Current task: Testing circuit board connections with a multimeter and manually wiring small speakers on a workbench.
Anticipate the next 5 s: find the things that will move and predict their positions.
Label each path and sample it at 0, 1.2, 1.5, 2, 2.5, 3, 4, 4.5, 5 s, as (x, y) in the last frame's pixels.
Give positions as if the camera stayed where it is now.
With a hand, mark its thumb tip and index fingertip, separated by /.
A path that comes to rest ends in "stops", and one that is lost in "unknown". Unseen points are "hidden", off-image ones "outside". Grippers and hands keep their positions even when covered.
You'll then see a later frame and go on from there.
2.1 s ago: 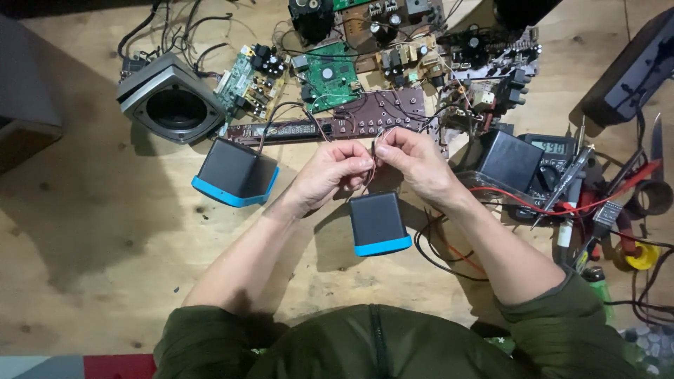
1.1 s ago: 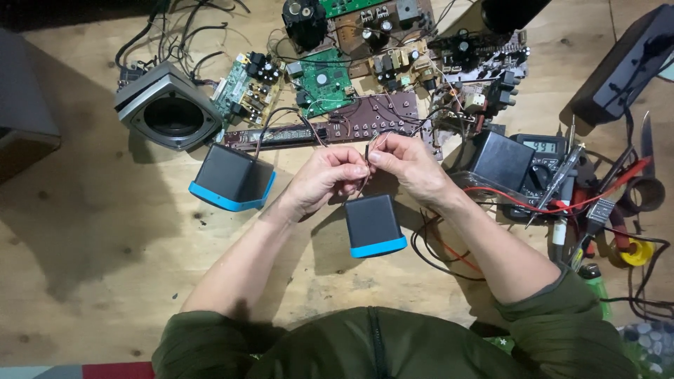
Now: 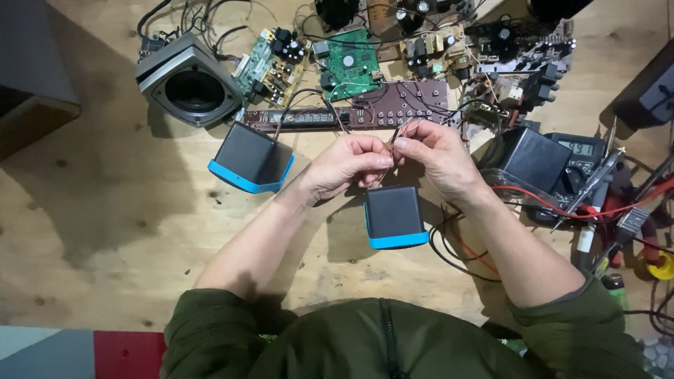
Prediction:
left hand: (391, 160)/(388, 164) (394, 162)/(389, 163) (397, 161)/(390, 159) (395, 158)/(390, 157) (393, 151)/(389, 152) (393, 151)/(389, 152) (388, 147)/(386, 151) stops

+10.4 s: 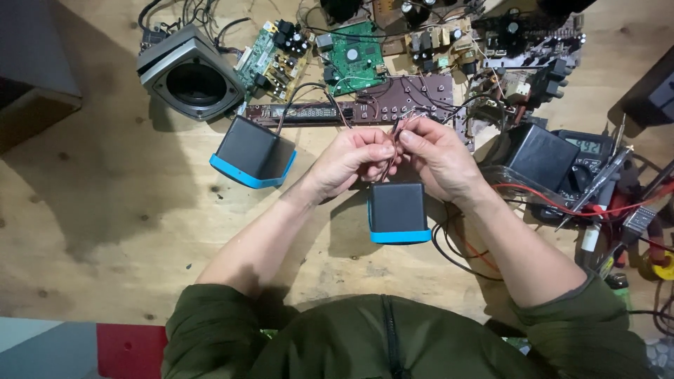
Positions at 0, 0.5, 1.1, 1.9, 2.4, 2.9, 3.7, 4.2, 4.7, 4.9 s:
right hand: (403, 134)/(401, 137) (396, 137)/(398, 144) (400, 133)/(394, 140) (402, 131)/(403, 137) (402, 132)/(401, 140) (398, 130)/(395, 136) (395, 138)/(400, 141) (391, 139)/(394, 145) (393, 143)/(394, 149) (389, 145)/(392, 146)

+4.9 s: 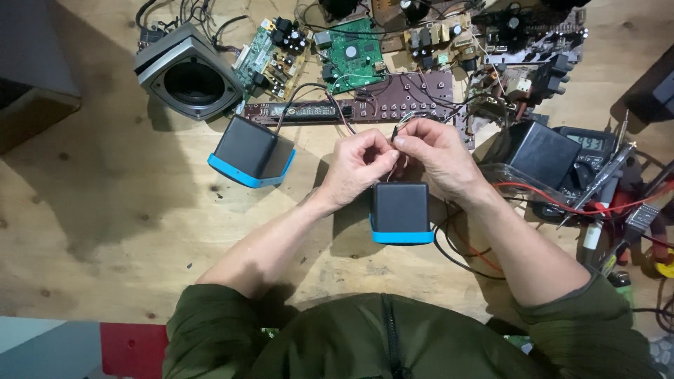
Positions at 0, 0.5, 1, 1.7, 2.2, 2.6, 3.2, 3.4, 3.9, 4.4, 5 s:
left hand: (401, 154)/(397, 158) (400, 155)/(395, 161) (396, 144)/(389, 141) (402, 156)/(396, 163) (399, 158)/(391, 166) (397, 148)/(393, 155) (403, 148)/(398, 156) (399, 149)/(394, 157) (404, 151)/(399, 161) (398, 142)/(392, 131) (403, 145)/(404, 146)
right hand: (387, 143)/(391, 144) (397, 132)/(395, 135) (398, 131)/(400, 136) (404, 131)/(403, 132) (396, 136)/(396, 142) (402, 130)/(400, 134) (392, 135)/(394, 140) (394, 136)/(396, 140) (398, 132)/(398, 136) (401, 132)/(401, 131) (403, 129)/(405, 129)

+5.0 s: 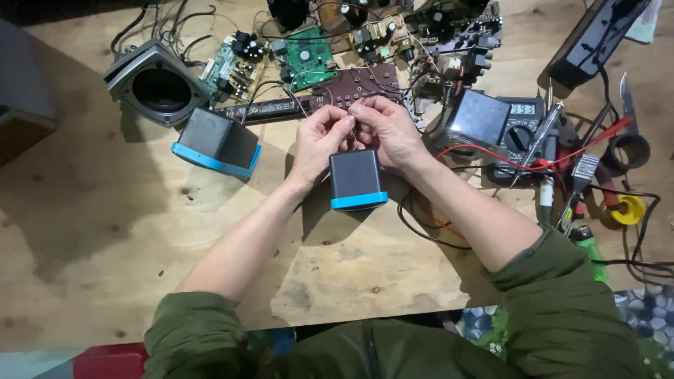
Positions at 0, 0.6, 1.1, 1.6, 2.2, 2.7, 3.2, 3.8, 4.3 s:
left hand: (355, 119)/(356, 121) (347, 118)/(353, 119) (352, 118)/(355, 119) (354, 118)/(355, 122) (355, 121)/(356, 124) (352, 118)/(353, 123) (352, 118)/(354, 124) (359, 125)/(354, 129) (359, 130)/(350, 136)

